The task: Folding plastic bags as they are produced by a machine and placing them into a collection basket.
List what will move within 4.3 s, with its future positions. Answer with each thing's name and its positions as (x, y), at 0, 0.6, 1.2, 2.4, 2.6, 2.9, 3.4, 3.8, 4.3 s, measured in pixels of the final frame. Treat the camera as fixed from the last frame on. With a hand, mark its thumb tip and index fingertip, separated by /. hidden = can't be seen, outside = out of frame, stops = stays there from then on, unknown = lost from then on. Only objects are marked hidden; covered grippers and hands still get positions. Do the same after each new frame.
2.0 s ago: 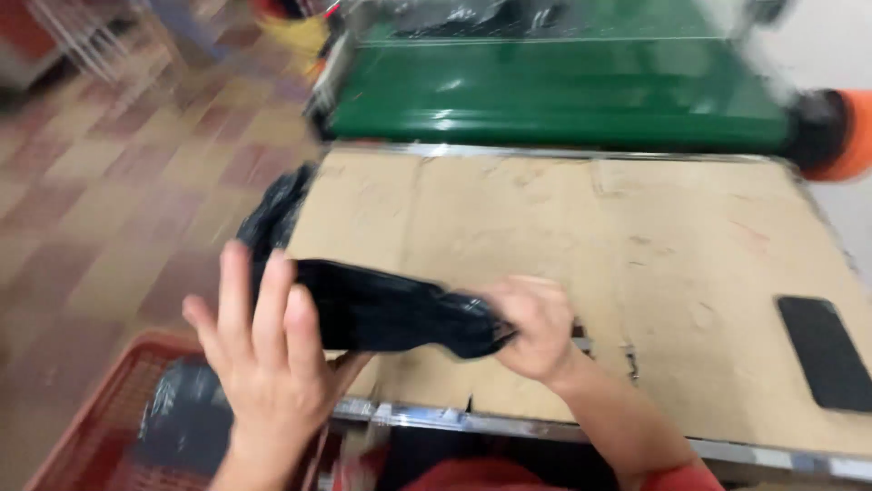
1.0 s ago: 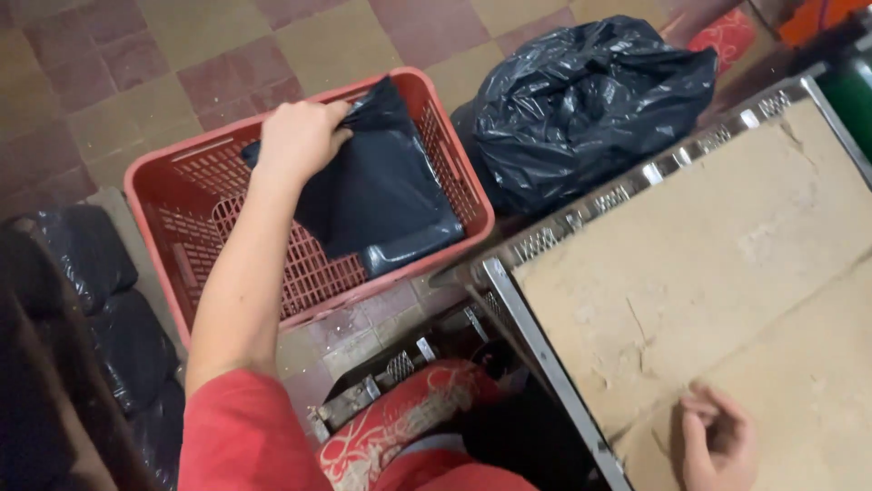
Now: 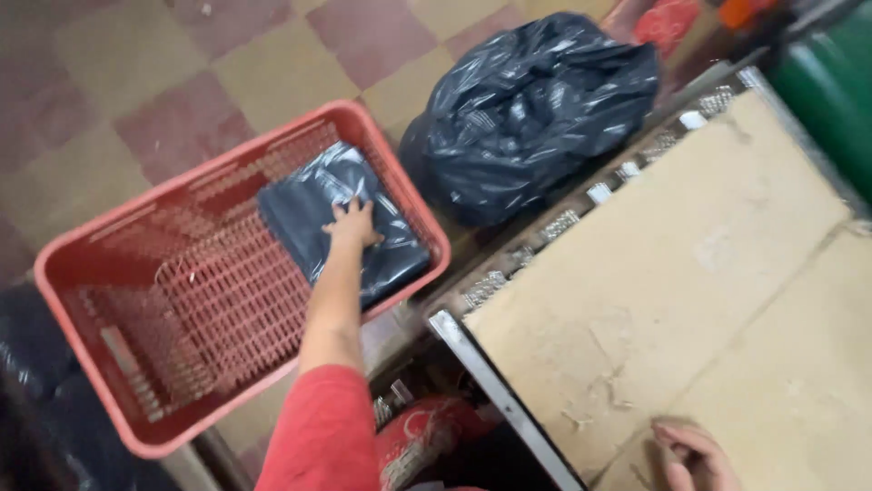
folded black plastic bags: (343, 225) (555, 353) hidden hidden hidden hidden hidden hidden hidden
left hand: (386, 235)/(372, 194) (583, 370)/(581, 344) outside outside/(864, 490) outside outside outside outside/(870, 490) outside/(871, 489)
right hand: (670, 458)/(666, 428) outside/(781, 475) outside outside outside outside outside outside outside

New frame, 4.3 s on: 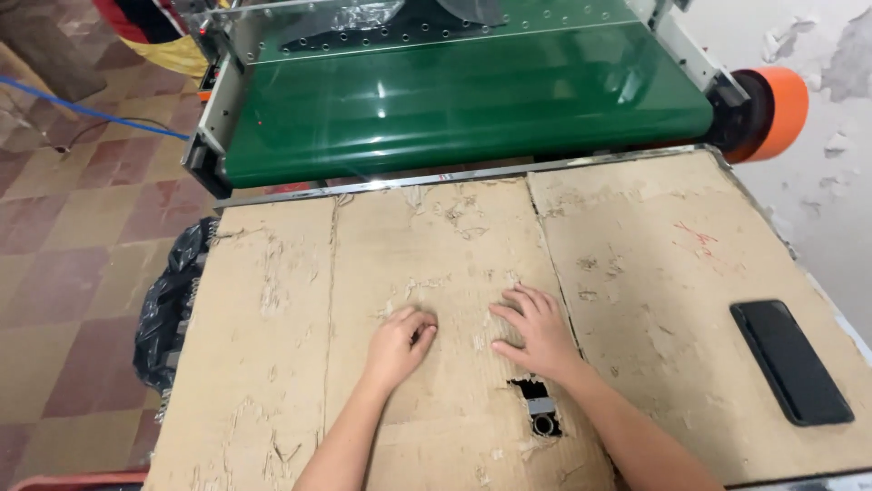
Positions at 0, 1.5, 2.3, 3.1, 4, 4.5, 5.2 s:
stack of black plastic bags: (388, 19) (388, 19) (388, 19) (388, 19) (401, 156) (378, 365) (403, 285)
left hand: (433, 329)/(436, 324) (434, 330)/(435, 326) (428, 329)/(430, 329) (380, 170)/(394, 180) (319, 214)/(316, 225) unknown
right hand: (491, 343)/(490, 308) (492, 345)/(491, 311) (491, 343)/(487, 310) (490, 344)/(488, 312) (541, 297)/(552, 269) (613, 482)/(592, 476) (600, 328)/(604, 315)

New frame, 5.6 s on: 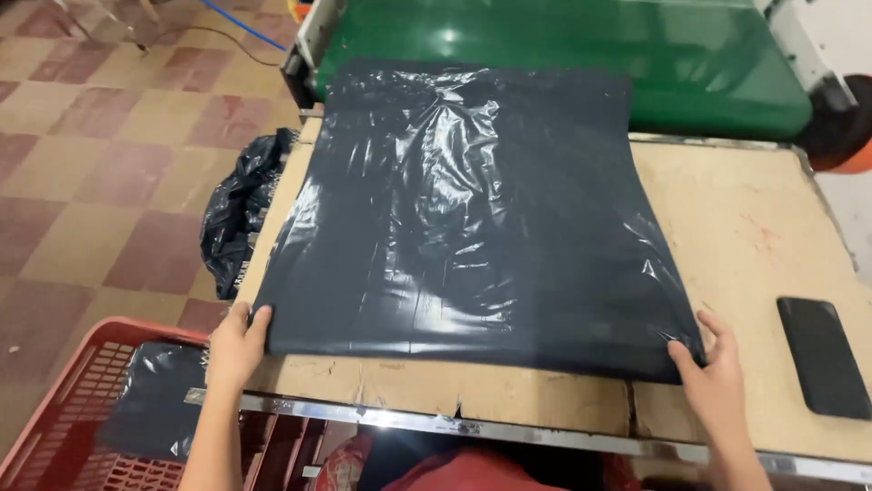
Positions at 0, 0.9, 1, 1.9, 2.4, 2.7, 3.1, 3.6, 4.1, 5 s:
stack of black plastic bags: (470, 225) (489, 248) (489, 235) (489, 220) (513, 271) (502, 287) (473, 298) (470, 254) (442, 311) (471, 306)
left hand: (264, 311)/(256, 332) (491, 216)/(490, 187) (493, 219)/(490, 192) (506, 205)/(501, 180) (314, 154)/(349, 183) (325, 185)/(322, 188) (389, 197)/(386, 176) (315, 160)/(309, 146) (322, 363)/(319, 342) (343, 307)/(321, 272)
right hand: (673, 344)/(696, 317) (493, 255)/(493, 224) (526, 221)/(533, 193) (607, 134)/(619, 124) (661, 247)/(659, 242) (685, 257)/(648, 247) (556, 212)/(567, 187) (658, 177)/(669, 169) (614, 388)/(628, 379) (611, 287)/(651, 266)

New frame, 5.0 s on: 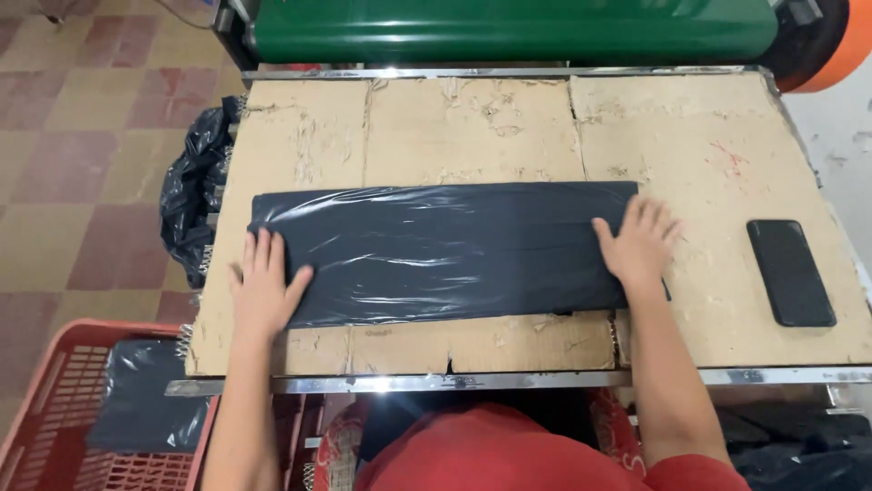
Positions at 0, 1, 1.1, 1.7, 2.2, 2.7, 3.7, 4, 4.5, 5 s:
stack of black plastic bags: (450, 254) (516, 257) (520, 256) (528, 255) (537, 252) (409, 316) (116, 406) (156, 396) (150, 398) (145, 373)
left hand: (318, 271)/(288, 238) (427, 261)/(424, 266) (430, 253)/(418, 265) (463, 232)/(444, 221) (534, 177)/(531, 169) (245, 390)/(212, 330) (47, 408)/(46, 407) (92, 387)/(73, 384) (189, 372)/(148, 360) (109, 351)/(79, 341)
right hand: (589, 222)/(628, 198) (526, 329)/(515, 317) (520, 340)/(518, 317) (560, 316)/(580, 296) (606, 236)/(656, 189) (422, 276)/(404, 263) (385, 302)/(363, 248) (401, 298)/(391, 243) (386, 304)/(366, 249) (367, 309)/(355, 257)

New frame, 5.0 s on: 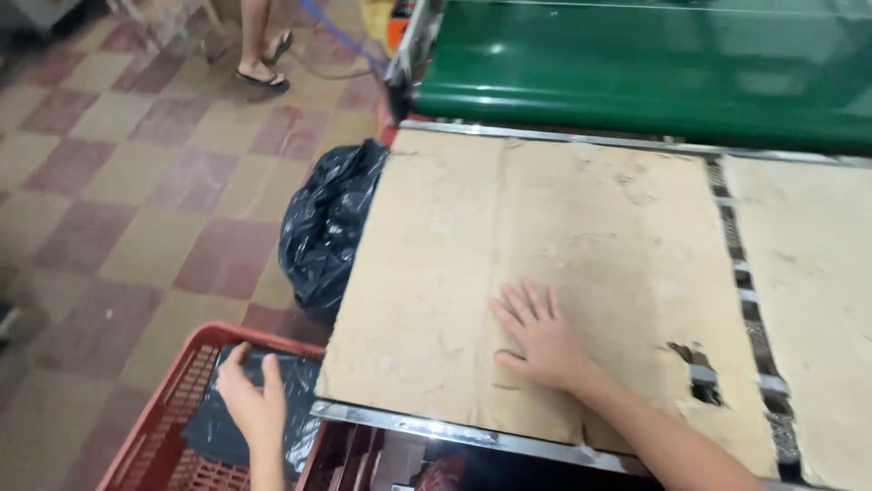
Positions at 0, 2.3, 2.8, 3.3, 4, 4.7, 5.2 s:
left hand: (269, 356)/(246, 343) (566, 252)/(552, 235) (567, 250)/(553, 232) (566, 253)/(551, 235) (577, 258)/(560, 233) (576, 261)/(560, 237) (611, 273)/(598, 233)
right hand: (496, 356)/(492, 302) outside unknown

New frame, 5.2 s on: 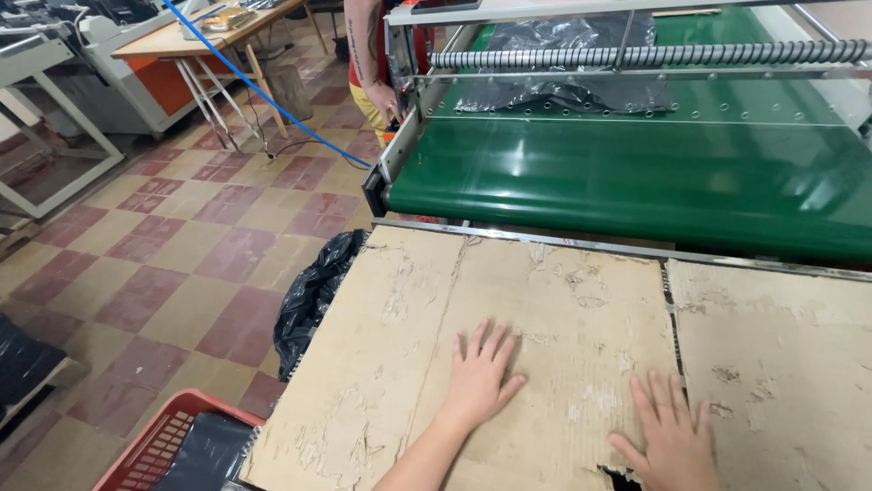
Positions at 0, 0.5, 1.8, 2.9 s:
left hand: (524, 377)/(515, 335) (537, 396)/(531, 349) (534, 397)/(527, 361) (532, 398)/(527, 361)

